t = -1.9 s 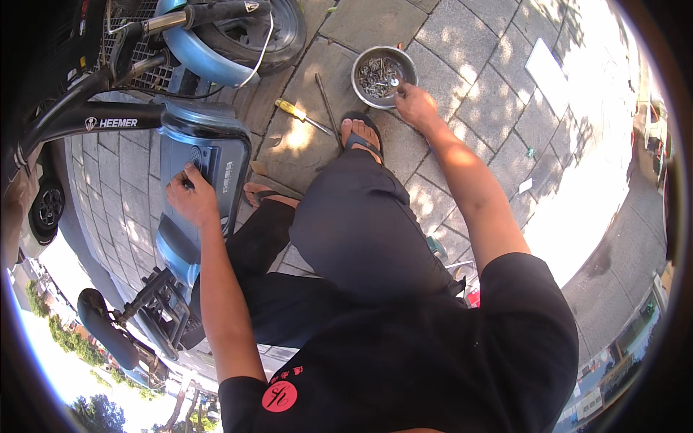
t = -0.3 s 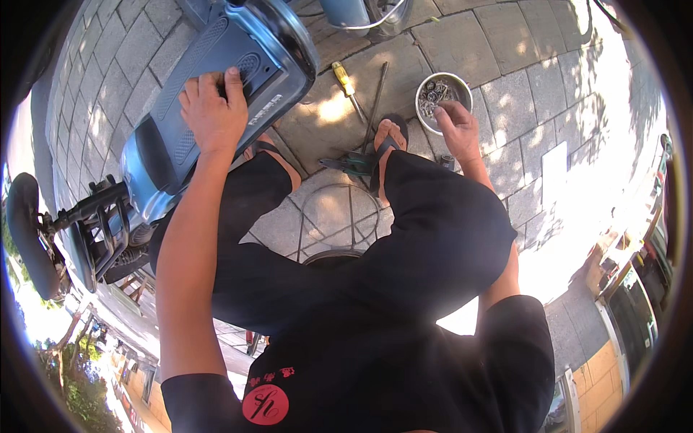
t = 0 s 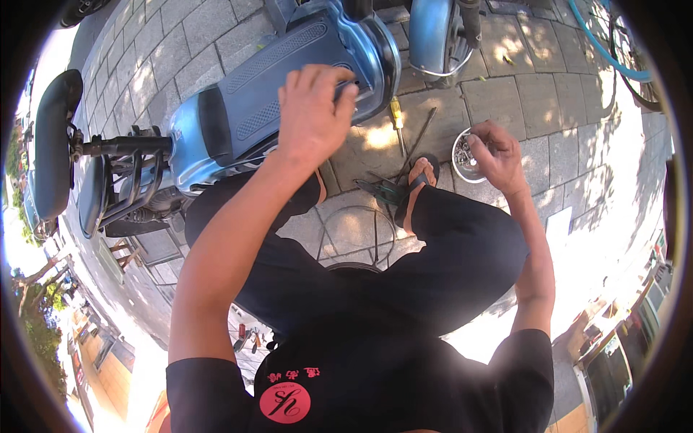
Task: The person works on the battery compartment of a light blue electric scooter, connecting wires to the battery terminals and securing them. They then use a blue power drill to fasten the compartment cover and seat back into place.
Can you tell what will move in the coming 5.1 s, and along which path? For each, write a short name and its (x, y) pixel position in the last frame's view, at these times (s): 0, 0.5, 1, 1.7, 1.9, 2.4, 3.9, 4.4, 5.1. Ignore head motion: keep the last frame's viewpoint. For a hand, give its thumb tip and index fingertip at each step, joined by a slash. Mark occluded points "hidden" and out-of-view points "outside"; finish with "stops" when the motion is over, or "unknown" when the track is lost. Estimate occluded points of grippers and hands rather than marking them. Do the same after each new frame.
blue cordless power drill: hidden hidden hidden hidden hidden hidden hidden (447, 218) (555, 200)
small metal screw: hidden (401, 123) (380, 89) (364, 91) (362, 88) (365, 88) hidden hidden hidden
left hand: (350, 93)/(341, 79) (380, 145)/(375, 138) (340, 132)/(346, 99) (343, 130)/(349, 100) (346, 128)/(349, 99) (345, 130)/(350, 96) (316, 98)/(343, 76) (296, 96)/(323, 73) (326, 102)/(349, 77)
right hand: (471, 141)/(470, 137) (412, 132)/(407, 126) (390, 95)/(388, 88) (383, 95)/(374, 88) (380, 93)/(373, 85) (384, 90)/(374, 82) (454, 158)/(456, 154) (449, 234)/(459, 232) (553, 204)/(556, 186)

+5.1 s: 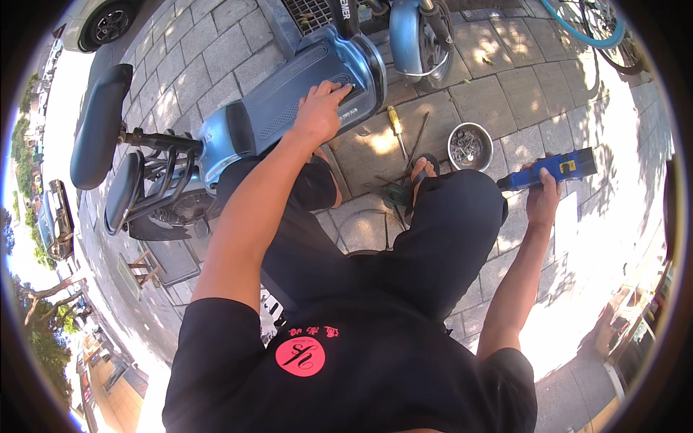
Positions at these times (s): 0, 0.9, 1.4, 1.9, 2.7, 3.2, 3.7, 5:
blue cordless power drill: (547, 171) outside (395, 7) (378, 12) (357, 5) (363, 9) (355, 13) (406, 7)
left hand: (330, 110)/(347, 88) (344, 114)/(355, 92) (335, 122)/(353, 91) (332, 119)/(352, 92) (336, 120)/(354, 94) (332, 118)/(348, 92) (332, 118)/(349, 92) (318, 70)/(317, 55)
right hand: (542, 168)/(542, 154) (360, 2)/outside (360, 15)/(373, 10) (342, 27)/(353, 23) (323, 36)/(337, 22) (330, 30)/(344, 19) (324, 38)/(335, 33) (374, 36)/(392, 9)

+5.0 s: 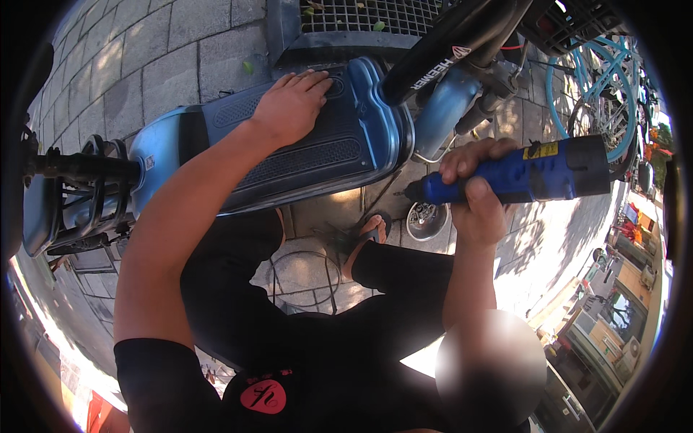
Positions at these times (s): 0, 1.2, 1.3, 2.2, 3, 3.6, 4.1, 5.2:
blue cordless power drill: (520, 175) (488, 152) (495, 168) hidden (500, 309) (507, 321) (514, 320) (497, 294)
left hand: (322, 100)/(328, 79) (323, 94)/(325, 78) (323, 93)/(324, 78) (278, 156)/(271, 124) (358, 247)/(364, 224) (408, 218)/(409, 210) (415, 215)/(415, 205) (401, 259)/(398, 253)
right hand: (469, 183)/(495, 144) (479, 168)/(491, 140) (496, 184)/(507, 149) (572, 275)/(561, 262) (546, 301)/(538, 301) (529, 316)/(524, 308) (526, 312)/(520, 306) (505, 283)/(500, 281)

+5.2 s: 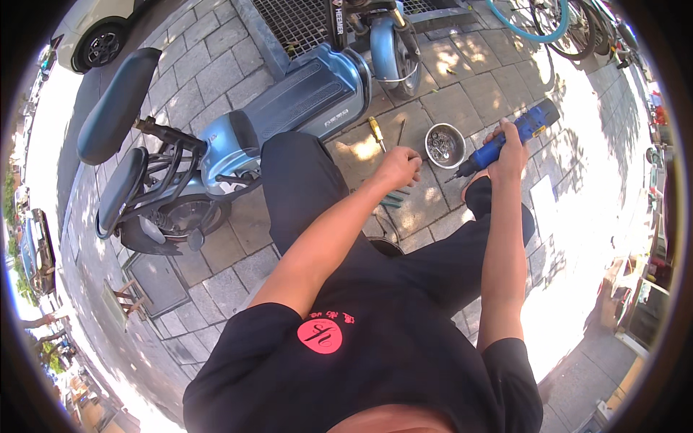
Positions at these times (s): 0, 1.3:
blue cordless power drill: (509, 137) outside
left hand: (420, 162)/(420, 163) (322, 70)/(321, 67)
right hand: (504, 120)/(504, 126) (287, 12)/(302, 4)

